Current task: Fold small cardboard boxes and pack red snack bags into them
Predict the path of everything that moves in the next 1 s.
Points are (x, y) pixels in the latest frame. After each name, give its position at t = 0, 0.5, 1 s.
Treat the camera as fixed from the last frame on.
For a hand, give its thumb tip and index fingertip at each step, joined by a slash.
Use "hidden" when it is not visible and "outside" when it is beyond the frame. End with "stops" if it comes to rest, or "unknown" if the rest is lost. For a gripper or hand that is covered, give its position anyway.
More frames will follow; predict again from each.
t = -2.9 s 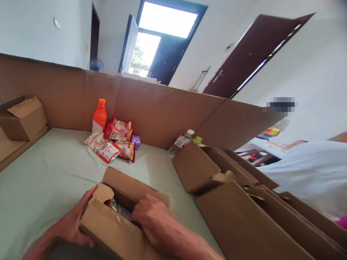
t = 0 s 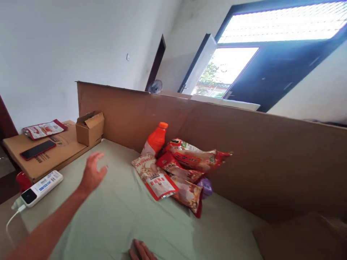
small taped cardboard box: (90, 129) (95, 127) (155, 230)
left hand: (107, 164)/(105, 155) (93, 124)/(90, 124) (117, 212)/(119, 203)

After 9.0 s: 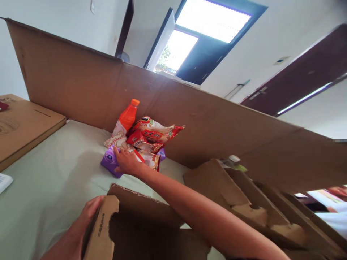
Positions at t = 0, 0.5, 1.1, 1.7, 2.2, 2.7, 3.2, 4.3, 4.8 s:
small taped cardboard box: (141, 231) (137, 240) (145, 249) (151, 250) (150, 252) (136, 234) (50, 157) (47, 105) (47, 105)
purple tissue pack: (112, 162) (242, 243) (137, 256) (152, 250) hidden hidden hidden hidden hidden
left hand: outside/(102, 198) outside/(96, 192) outside/(102, 199) (116, 256)/(114, 214) (106, 238)/(114, 211) outside/(108, 250) (36, 166)/(34, 156) (86, 177)/(85, 167) outside/(149, 257)
right hand: (116, 169)/(115, 148) outside/(223, 214) outside/(133, 231) outside outside/(179, 253) (162, 250)/(149, 221) (112, 198)/(111, 186) (108, 200)/(104, 191) outside/(263, 249)

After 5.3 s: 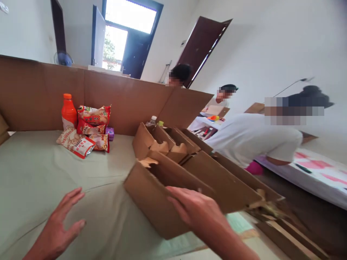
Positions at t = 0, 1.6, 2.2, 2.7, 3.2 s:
medium brown cardboard box: (163, 195) hidden hidden (77, 195) (58, 208)
small red snack bag: (91, 129) (91, 129) (84, 129) (104, 95) (75, 198)
right hand: (172, 194)/(162, 195) (108, 147)/(106, 138) (88, 136)/(90, 132) (112, 112)/(114, 116) (98, 198)/(96, 201)

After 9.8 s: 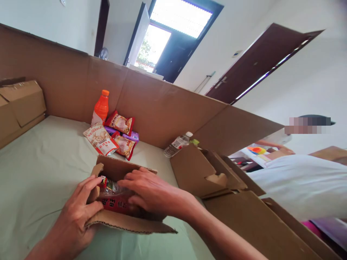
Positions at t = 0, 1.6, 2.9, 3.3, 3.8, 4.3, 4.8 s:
small cardboard box with rounded flaps: (129, 202) (131, 189) (76, 175) (49, 122) (51, 120) (54, 117) (59, 112)
small open cardboard box: (200, 172) (200, 172) (200, 172) (200, 172) (200, 172) (200, 172) (179, 170)
large red and clear snack bag: (117, 196) (127, 191) hidden hidden hidden hidden hidden
right hand: (129, 197)/(122, 192) (160, 200)/(147, 190) (119, 177)/(115, 165) (99, 196)/(94, 190) (95, 195)/(93, 187) (175, 160)/(181, 150) (188, 177)/(184, 174)

